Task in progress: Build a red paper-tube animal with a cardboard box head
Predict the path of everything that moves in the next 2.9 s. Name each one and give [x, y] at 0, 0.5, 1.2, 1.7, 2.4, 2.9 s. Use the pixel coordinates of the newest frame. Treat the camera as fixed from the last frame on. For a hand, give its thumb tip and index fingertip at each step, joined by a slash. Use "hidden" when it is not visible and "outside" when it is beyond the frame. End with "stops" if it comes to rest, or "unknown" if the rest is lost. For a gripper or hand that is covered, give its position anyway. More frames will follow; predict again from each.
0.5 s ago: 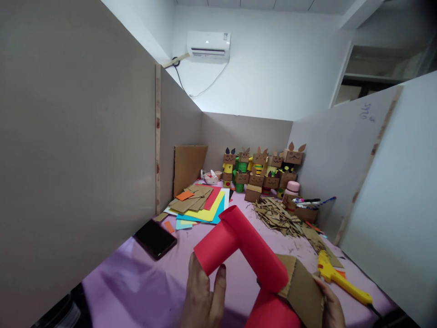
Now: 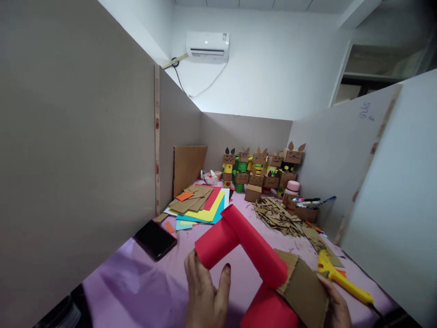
red paper-tube animal with cardboard box head: [263, 254] [263, 248] [257, 242] stops
left hand: [220, 266]/[204, 250] [225, 263]/[216, 248] [221, 270]/[222, 271] [229, 255]/[223, 229] [236, 260]/[233, 255] [239, 258]/[234, 255]
right hand: [301, 305]/[313, 281] [300, 292]/[316, 265] [296, 263]/[292, 244] [292, 250]/[289, 236] [286, 262]/[307, 227] [281, 253]/[283, 224]

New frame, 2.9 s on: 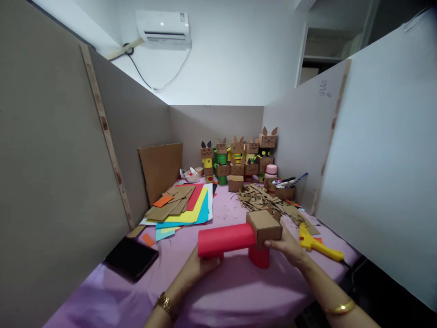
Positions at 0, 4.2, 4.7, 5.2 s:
red paper-tube animal with cardboard box head: [239, 237] [257, 227] [253, 244] [251, 246]
left hand: [224, 258]/[220, 255] [215, 244]/[213, 237] [206, 234]/[205, 226] [221, 243]/[227, 240]
right hand: [265, 242]/[264, 212] [288, 253]/[288, 233] [283, 243]/[277, 220] [285, 244]/[274, 225]

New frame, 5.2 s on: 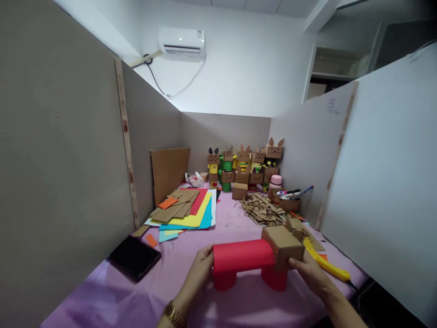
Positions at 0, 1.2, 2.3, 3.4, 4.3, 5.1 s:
red paper-tube animal with cardboard box head: [255, 254] [255, 248] [250, 243] [250, 243] [248, 239] [248, 239]
left hand: [225, 249]/[231, 246] [224, 256]/[226, 264] [211, 257]/[204, 244] [206, 262]/[203, 256] [205, 255]/[209, 256] [209, 256]/[211, 273]
right hand: [290, 256]/[278, 236] [288, 256]/[282, 228] [281, 256]/[284, 229] [281, 263]/[291, 236] [301, 253]/[289, 247] [299, 253]/[286, 251]

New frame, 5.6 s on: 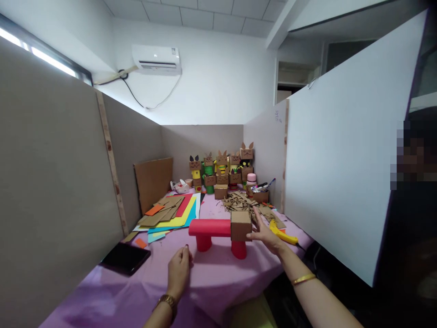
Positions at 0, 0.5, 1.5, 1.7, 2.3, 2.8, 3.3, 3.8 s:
red paper-tube animal with cardboard box head: [221, 229] [223, 213] [214, 204] [215, 201] [215, 233] [220, 233] [225, 235] [227, 237]
left hand: [189, 245]/[192, 259] [190, 245]/[192, 260] [189, 247]/[191, 262] [189, 247]/[191, 262] [182, 248]/[186, 255] [197, 247]/[187, 230] [205, 255]/[195, 238] [208, 260]/[205, 244]
right hand: [247, 233]/[252, 206] [229, 224]/[247, 211] [210, 216]/[230, 205] [214, 213]/[234, 203] [241, 238]/[240, 212] [244, 236]/[246, 216] [245, 231]/[243, 219] [235, 244]/[242, 223]

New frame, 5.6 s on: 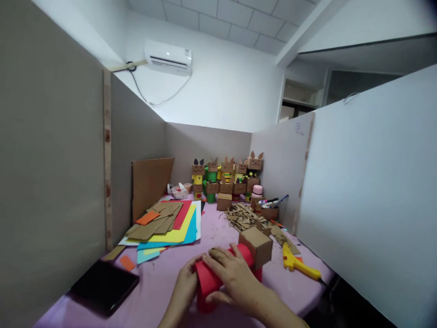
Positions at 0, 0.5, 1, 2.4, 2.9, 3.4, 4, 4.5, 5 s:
red paper-tube animal with cardboard box head: [234, 263] [237, 259] [233, 258] [228, 251] [231, 212] [225, 212] [222, 216] [225, 218] [227, 218]
right hand: [204, 305]/[201, 259] [204, 303]/[202, 256] [262, 249]/[273, 226] [261, 242]/[256, 224] [251, 217]/[257, 204] [245, 211]/[248, 203] [243, 213]/[245, 207] [247, 214]/[246, 210] [248, 214]/[248, 209]

